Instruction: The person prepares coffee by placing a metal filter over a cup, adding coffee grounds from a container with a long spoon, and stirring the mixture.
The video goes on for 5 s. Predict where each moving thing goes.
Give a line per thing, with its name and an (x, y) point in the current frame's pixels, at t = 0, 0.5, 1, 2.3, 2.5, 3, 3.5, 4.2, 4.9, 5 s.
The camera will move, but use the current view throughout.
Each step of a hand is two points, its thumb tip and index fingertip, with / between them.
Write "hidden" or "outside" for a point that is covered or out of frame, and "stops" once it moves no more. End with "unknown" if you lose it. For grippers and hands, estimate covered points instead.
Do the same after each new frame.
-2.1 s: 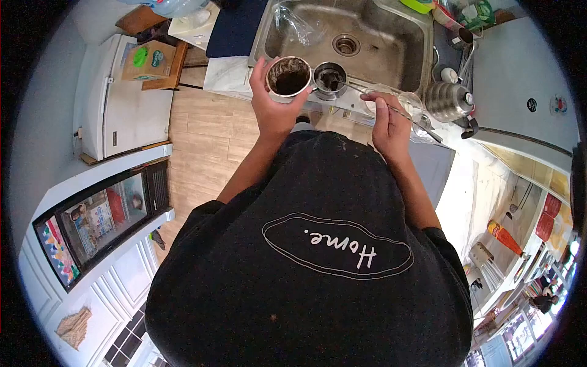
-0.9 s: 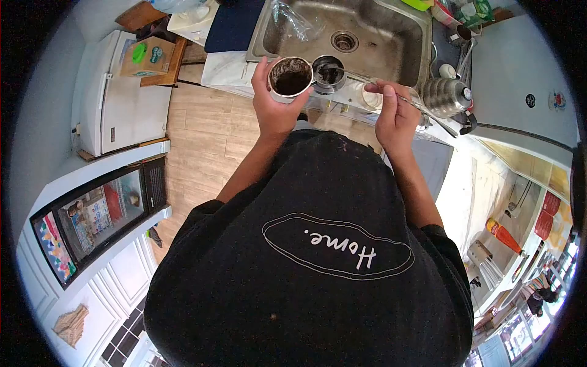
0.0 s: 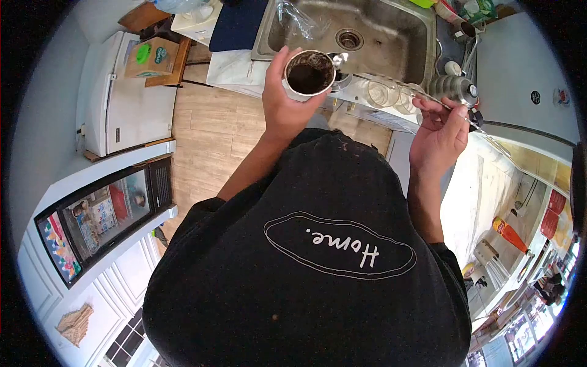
white paper cup of coffee grounds: (309, 74) (306, 61) (280, 49) (260, 61) stops
long twisted metal bar spoon: (429, 97) (400, 91) (345, 79) (284, 106) (281, 107) (282, 107) (289, 105) (322, 84) (310, 89) (317, 86)
left hand: (328, 89)/(284, 48) (322, 82)/(281, 33) (301, 72)/(254, 24) (277, 77)/(257, 36) (276, 80)/(252, 37) (275, 78)/(249, 39) (274, 78)/(255, 39) (275, 75)/(250, 34) (273, 77)/(257, 39) (275, 78)/(256, 39)
right hand: (463, 110)/(441, 99) (415, 91)/(399, 83) (341, 71)/(332, 66) (278, 94)/(278, 86) (274, 96)/(274, 89) (273, 94)/(272, 91) (288, 95)/(280, 90) (350, 83)/(327, 81) (324, 85)/(306, 84) (339, 81)/(318, 81)

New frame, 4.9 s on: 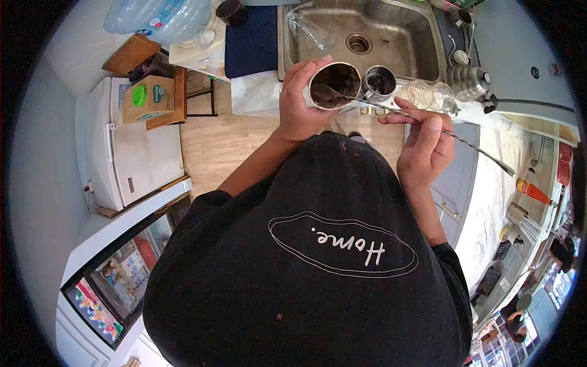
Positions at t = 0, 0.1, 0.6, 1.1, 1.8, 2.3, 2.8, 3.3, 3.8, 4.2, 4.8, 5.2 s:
white paper cup of coffee grounds: (333, 86) (333, 86) (332, 91) (331, 88) (344, 91) (347, 94) (329, 87) (323, 82) stops
long twisted metal bar spoon: (417, 119) (418, 115) (413, 120) (420, 109) (430, 117) (439, 124) (440, 113) (432, 120) (433, 120) (433, 118) (444, 110) (446, 108)
left hand: (340, 100)/(324, 61) (342, 101)/(324, 61) (344, 103)/(299, 65) (343, 101)/(302, 60) (351, 105)/(318, 60) (352, 109)/(324, 62) (342, 101)/(313, 61) (335, 97)/(307, 62) (355, 113)/(342, 81) (367, 94)/(360, 93) (372, 92)/(362, 99) (372, 92)/(363, 98)
right hand: (433, 117)/(408, 114) (440, 112)/(415, 109) (423, 113)/(397, 107) (444, 108)/(422, 105) (452, 117)/(431, 114) (464, 127)/(444, 120) (452, 118)/(440, 110) (440, 122)/(427, 113) (437, 121)/(425, 113) (438, 115)/(426, 109) (451, 109)/(438, 104) (453, 107)/(441, 101)

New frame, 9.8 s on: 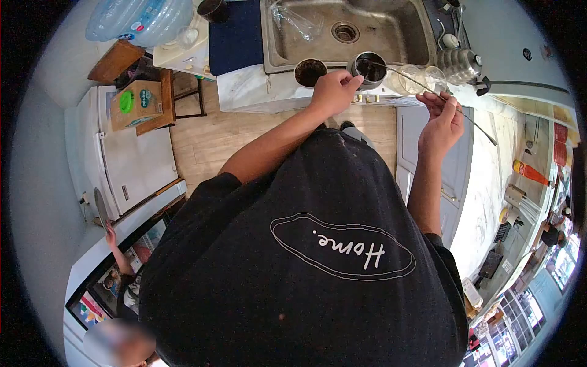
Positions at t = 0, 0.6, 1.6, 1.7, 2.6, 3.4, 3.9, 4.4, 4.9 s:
long twisted metal bar spoon: (437, 96) (439, 100) (427, 98) (427, 98) (427, 100) (433, 97) (428, 98) (422, 96) (434, 98)
right hand: (452, 99)/(439, 93) (458, 106)/(445, 101) (439, 95)/(428, 96) (439, 96)/(428, 96) (431, 95)/(421, 96) (440, 92)/(430, 93) (429, 92)/(420, 92) (418, 88)/(408, 88) (438, 93)/(428, 93)

